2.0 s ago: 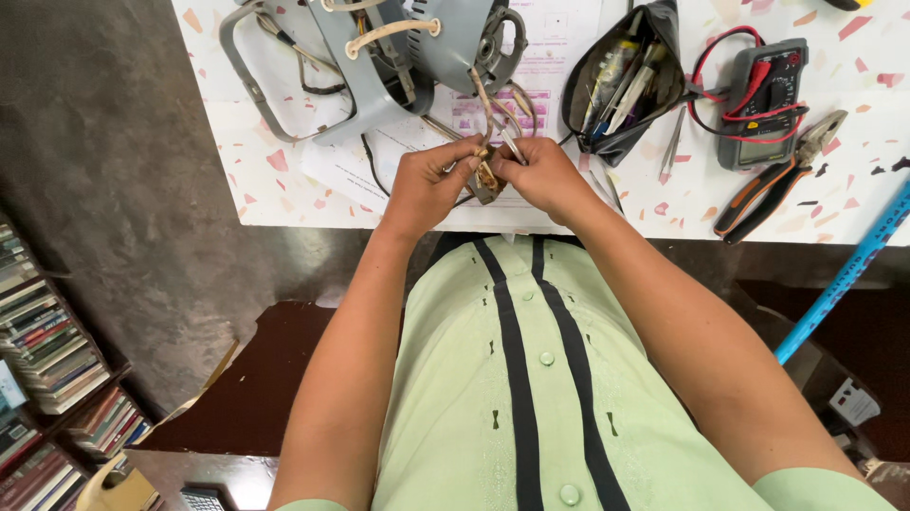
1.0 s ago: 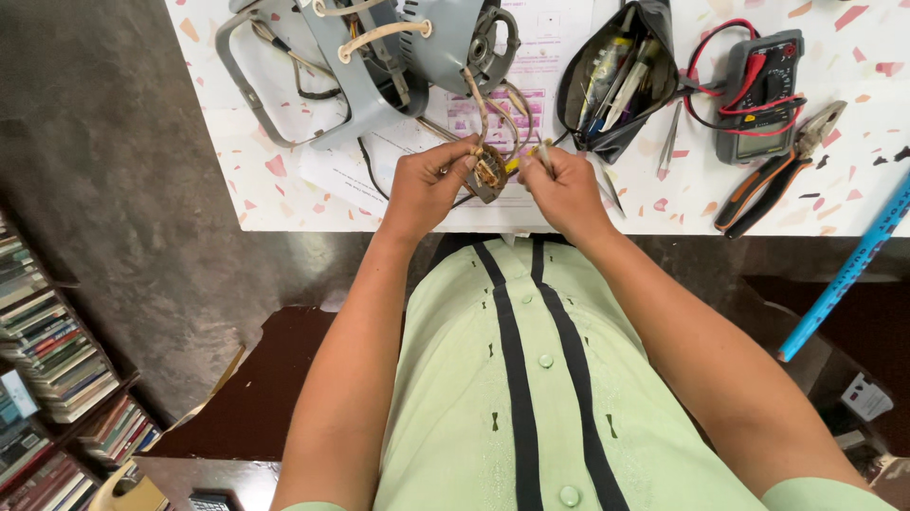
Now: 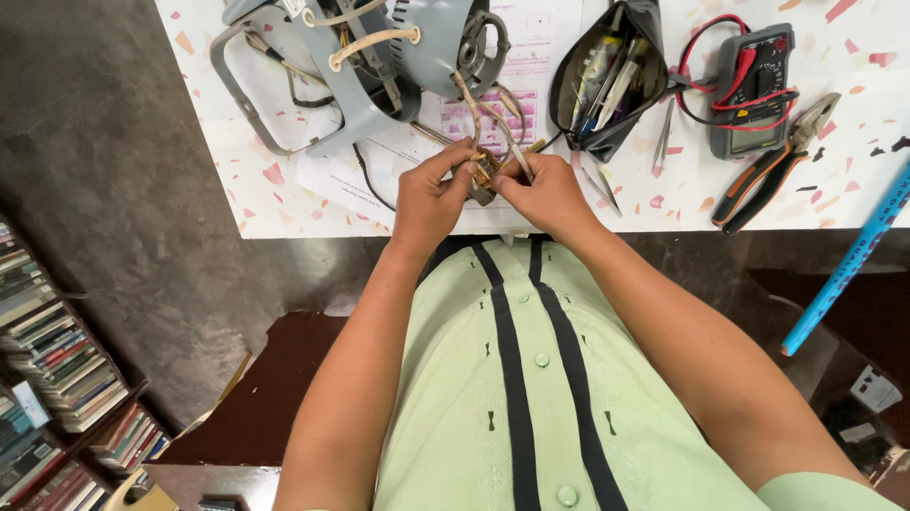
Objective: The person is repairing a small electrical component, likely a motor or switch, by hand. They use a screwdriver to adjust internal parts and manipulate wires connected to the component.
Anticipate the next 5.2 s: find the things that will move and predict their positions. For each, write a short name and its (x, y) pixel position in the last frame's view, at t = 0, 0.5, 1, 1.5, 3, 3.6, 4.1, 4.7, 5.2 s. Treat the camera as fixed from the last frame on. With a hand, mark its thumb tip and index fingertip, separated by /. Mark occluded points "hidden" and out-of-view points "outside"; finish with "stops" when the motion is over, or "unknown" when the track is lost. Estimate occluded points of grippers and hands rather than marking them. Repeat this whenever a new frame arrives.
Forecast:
slim silver hand tool: (520, 160) (513, 157) (513, 160) (504, 149) (506, 140) (525, 147) (522, 154) (500, 138) (501, 136)
left hand: (471, 165)/(476, 151) (478, 166)/(482, 152) (473, 162)/(477, 151) (468, 159)/(476, 147) (465, 158)/(473, 145) (466, 158)/(473, 146) (465, 156)/(473, 146) (461, 160)/(470, 148) (447, 174)/(446, 146)
right hand: (497, 180)/(495, 175) (499, 188)/(503, 187) (504, 183)/(498, 174) (498, 175)/(499, 174) (503, 158)/(497, 150) (503, 168)/(500, 167) (504, 169)/(498, 165) (487, 148)/(481, 147) (493, 151)/(487, 152)

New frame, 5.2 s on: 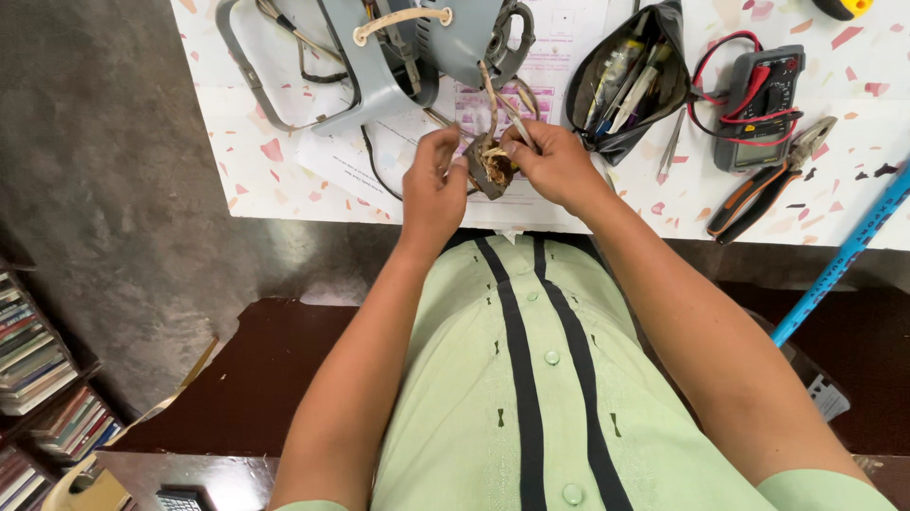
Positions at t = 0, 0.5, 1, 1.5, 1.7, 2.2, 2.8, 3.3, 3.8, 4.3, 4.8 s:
slim silver hand tool: (520, 129) (513, 132) (523, 134) (522, 140) (525, 137) (536, 144) (535, 145) (546, 153) (548, 150) (539, 149) (526, 140)
left hand: (467, 163)/(469, 134) (480, 182)/(474, 177) (485, 185)/(481, 185) (488, 186)/(484, 182) (486, 185)/(484, 182) (485, 184)/(483, 181) (486, 185)/(484, 182) (486, 184)/(483, 181) (486, 185)/(483, 182) (479, 195)/(482, 188) (478, 192)/(486, 188)
right hand: (511, 144)/(504, 145) (503, 151)/(494, 152) (518, 160)/(511, 161) (504, 166)/(498, 159) (515, 163)/(508, 157) (520, 167)/(512, 162) (531, 161)/(526, 167) (529, 168)/(523, 165) (531, 166)/(519, 158) (521, 168)/(516, 171) (513, 157)/(503, 158)

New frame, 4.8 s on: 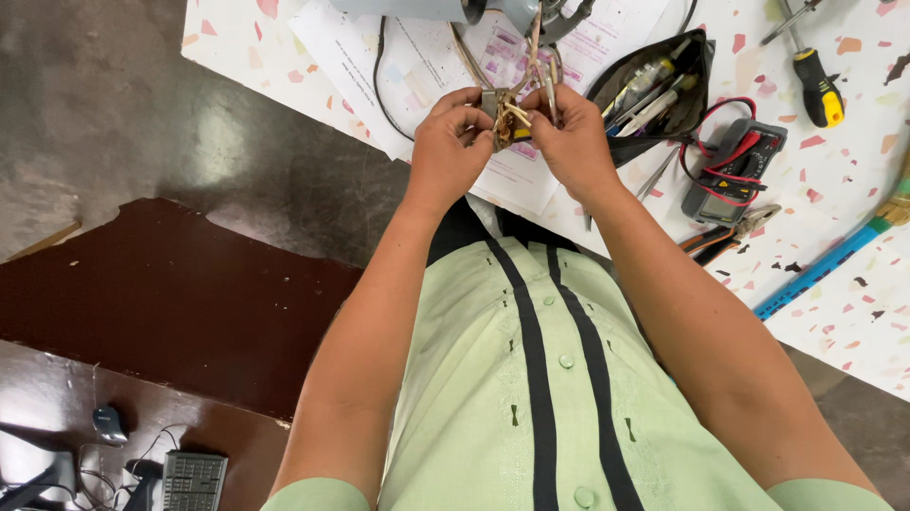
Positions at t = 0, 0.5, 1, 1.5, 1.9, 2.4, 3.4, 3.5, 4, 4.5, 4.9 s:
small motor stator with copper coils and wires: (500, 118) (501, 118) (500, 119) (505, 114) (508, 113) (509, 117) (525, 121) (533, 121) (535, 121) (541, 111) (532, 104)
slim silver hand tool: (552, 101) (552, 101) (548, 100) (544, 105) (545, 97) (532, 85) (545, 88) (550, 89) (584, 93) stops
left hand: (485, 133)/(495, 132) (489, 133)/(495, 132) (483, 130)/(496, 118) (496, 129)/(503, 124) (494, 124)/(500, 120) (494, 125)/(503, 124) (525, 128)/(528, 99) (528, 113)/(531, 104) (539, 82)/(541, 76) (547, 73)/(544, 70) (538, 72)/(534, 72)
right hand: (531, 114)/(523, 110) (531, 117)/(523, 110) (532, 115)/(522, 106) (530, 127)/(518, 120) (528, 118)/(523, 115) (526, 113)/(522, 129) (520, 109)/(537, 122) (534, 111)/(536, 122) (563, 120)/(555, 91) (557, 108)/(556, 93) (552, 104)/(562, 82)

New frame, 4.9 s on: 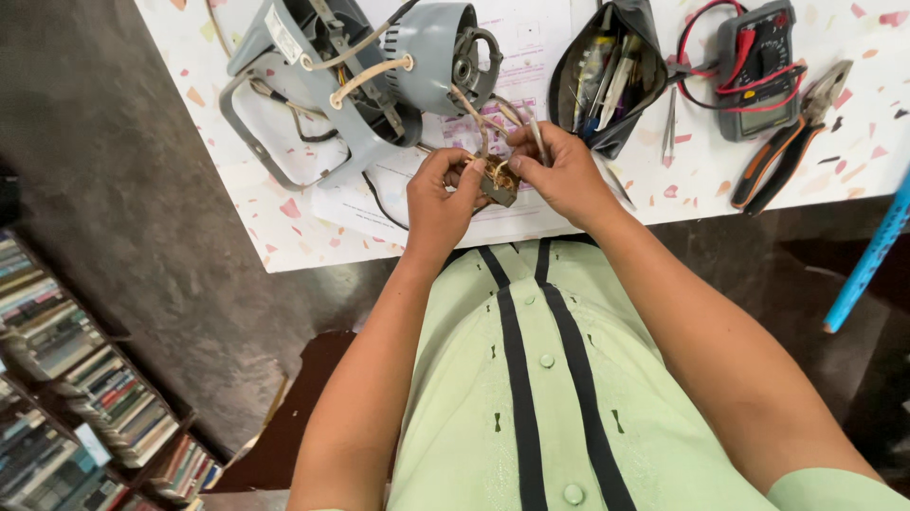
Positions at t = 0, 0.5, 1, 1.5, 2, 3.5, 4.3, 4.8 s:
slim silver hand tool: (537, 138) (530, 138) (556, 143) (524, 186) (518, 182) (517, 190) (519, 191) (518, 208)
left hand: (477, 163)/(475, 163) (475, 160)/(476, 161) (474, 163)/(476, 165) (474, 161)/(476, 165) (472, 160)/(474, 162) (460, 174)/(465, 173) stops
right hand: (511, 163)/(508, 141) (505, 158)/(505, 146) (514, 161)/(514, 139) (500, 187)/(507, 188) (513, 187)/(510, 184) (502, 200)/(499, 194) (506, 197)/(499, 194) (497, 207)/(495, 204)

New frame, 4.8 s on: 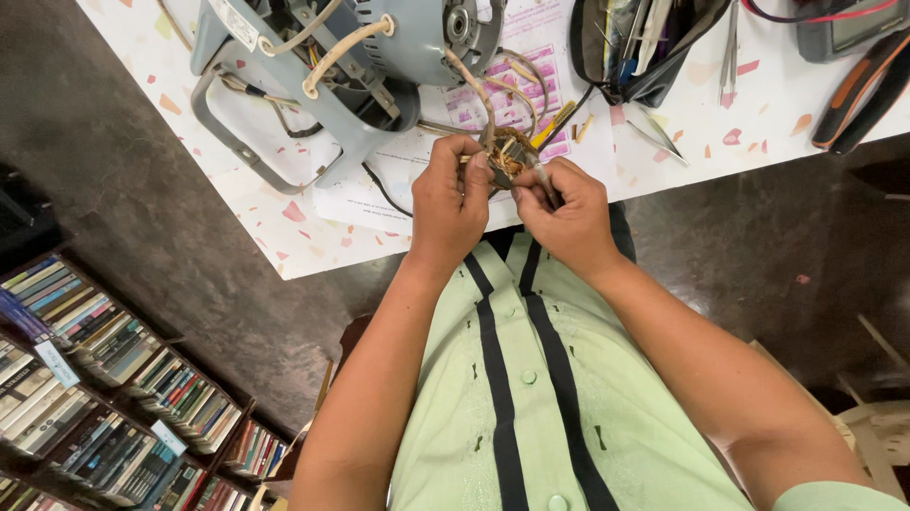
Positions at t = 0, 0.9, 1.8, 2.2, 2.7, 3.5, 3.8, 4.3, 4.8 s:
slim silver hand tool: (546, 186) (548, 167) (541, 136) (543, 141) (538, 154) (534, 133) stops
left hand: (475, 156)/(477, 151) (473, 156)/(477, 154) (490, 164)/(497, 151) (505, 170)/(485, 151) (503, 165)/(487, 150) (503, 167)/(491, 151) stops
right hand: (522, 188)/(518, 184) (527, 177)/(523, 171) (534, 162)/(528, 166) (530, 158)/(528, 168) (524, 166)/(521, 159) (528, 151)/(533, 165) (525, 155)/(524, 161) (526, 152)/(529, 166) (526, 149)/(522, 159)

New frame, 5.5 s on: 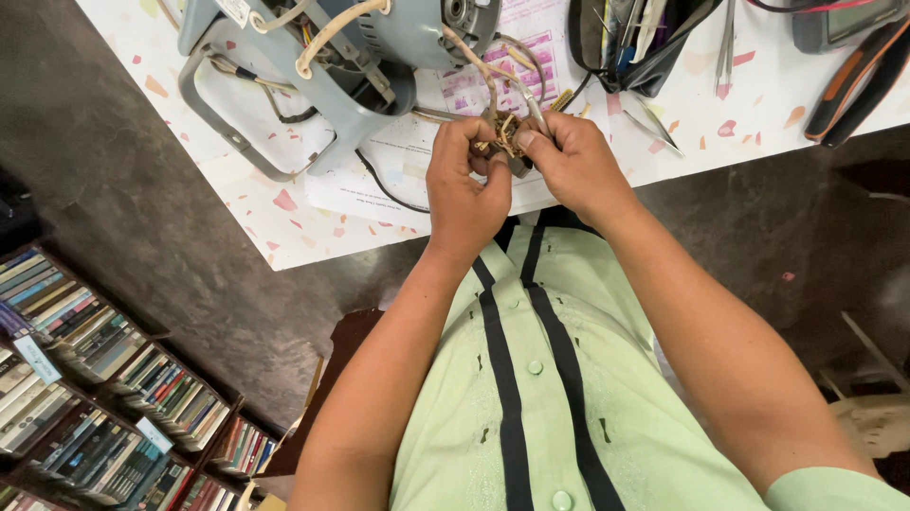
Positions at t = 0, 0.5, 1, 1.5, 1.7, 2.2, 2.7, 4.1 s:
slim silver hand tool: (536, 114) (537, 112) (544, 111) (542, 89) (538, 89) (549, 91) (550, 94) (565, 91)
right hand: (528, 134)/(527, 150) (522, 134)/(520, 145) (526, 132)/(522, 139) (508, 108)/(535, 123) (519, 105)/(546, 128) (521, 109)/(532, 132) (518, 117)/(539, 139) (535, 99)/(520, 107)

